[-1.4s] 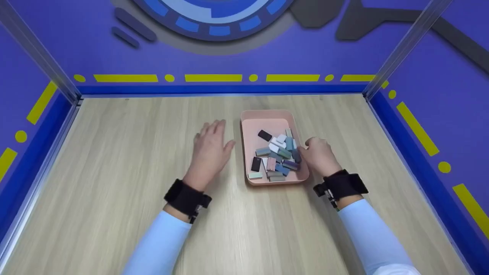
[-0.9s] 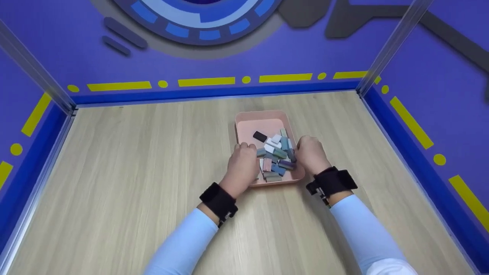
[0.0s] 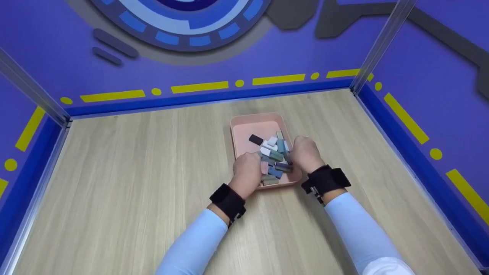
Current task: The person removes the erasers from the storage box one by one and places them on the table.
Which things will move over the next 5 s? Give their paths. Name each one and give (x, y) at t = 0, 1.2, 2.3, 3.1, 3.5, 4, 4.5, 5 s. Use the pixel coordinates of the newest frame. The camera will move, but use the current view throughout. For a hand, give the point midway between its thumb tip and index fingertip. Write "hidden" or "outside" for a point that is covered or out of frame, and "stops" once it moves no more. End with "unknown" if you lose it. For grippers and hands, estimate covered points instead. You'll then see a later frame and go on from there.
gray-blue eraser: (255, 156) (255, 156) (255, 156) hidden hidden hidden (220, 132) (187, 136)
left hand: (259, 167) (213, 144) (218, 144) (261, 154) (259, 159) (258, 158) (226, 135) (192, 138)

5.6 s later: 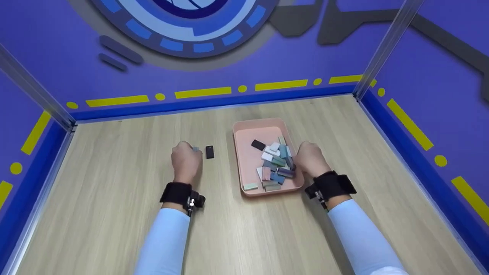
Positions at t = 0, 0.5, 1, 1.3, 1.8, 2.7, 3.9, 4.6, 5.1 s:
light green eraser: (251, 186) (251, 186) (251, 186) (251, 186) (251, 186) hidden (242, 156) (187, 143) (185, 151)
left hand: (198, 156) (199, 156) (205, 150) (219, 142) (257, 165) (260, 184) (244, 158) (192, 145) (187, 153)

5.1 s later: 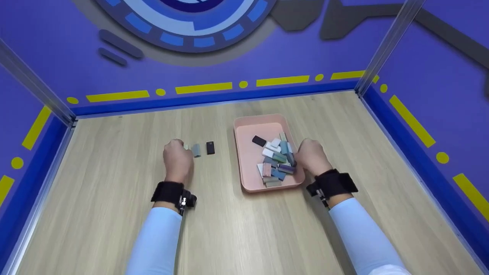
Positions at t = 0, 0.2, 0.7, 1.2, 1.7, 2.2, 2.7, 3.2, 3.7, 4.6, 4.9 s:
pink eraser: (267, 170) (267, 170) (267, 170) (267, 170) (267, 170) hidden hidden hidden hidden (244, 144) (205, 135)
left hand: (188, 149) (188, 150) (190, 153) (208, 137) (258, 148) (270, 164) (271, 170) (267, 171) (271, 170) (249, 146) (212, 135)

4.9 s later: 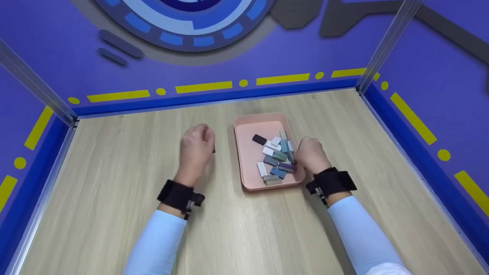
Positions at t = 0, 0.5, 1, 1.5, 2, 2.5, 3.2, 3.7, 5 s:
pink eraser: (205, 134) (174, 142) (173, 147) (173, 149) (173, 151) stops
white eraser: (262, 169) (262, 169) (262, 169) (262, 169) (262, 169) (262, 169) hidden hidden (192, 126)
left hand: (212, 134) (182, 146) (177, 154) (178, 155) (202, 135) (258, 153) (264, 177) (264, 176) (197, 128)

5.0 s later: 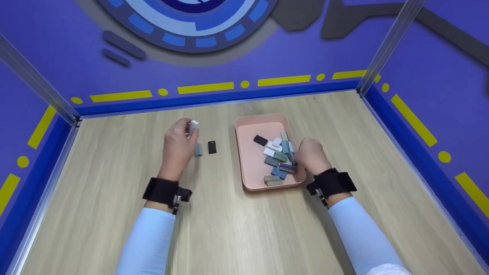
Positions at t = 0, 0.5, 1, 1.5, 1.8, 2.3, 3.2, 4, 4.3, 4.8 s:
white eraser: (193, 126) (161, 142) (161, 149) (161, 150) (161, 151) (161, 155) stops
gray-brown eraser: (271, 178) (271, 178) (271, 178) (271, 178) (271, 178) (271, 178) hidden hidden (272, 179) (264, 170)
left hand: (199, 128) (165, 144) (165, 153) (165, 155) (166, 156) (197, 135) (278, 171) (278, 184) (272, 185) (270, 183)

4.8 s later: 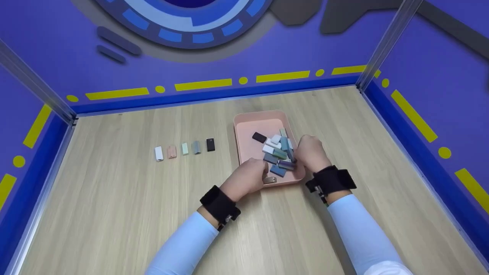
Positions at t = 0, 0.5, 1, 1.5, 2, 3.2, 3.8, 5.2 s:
gray-brown eraser: (263, 168) (254, 159) (214, 141) (209, 152) (211, 154) hidden (209, 156) (209, 156)
left hand: (269, 181) (261, 163) (221, 142) (215, 154) (218, 156) (246, 134) (267, 138) unknown

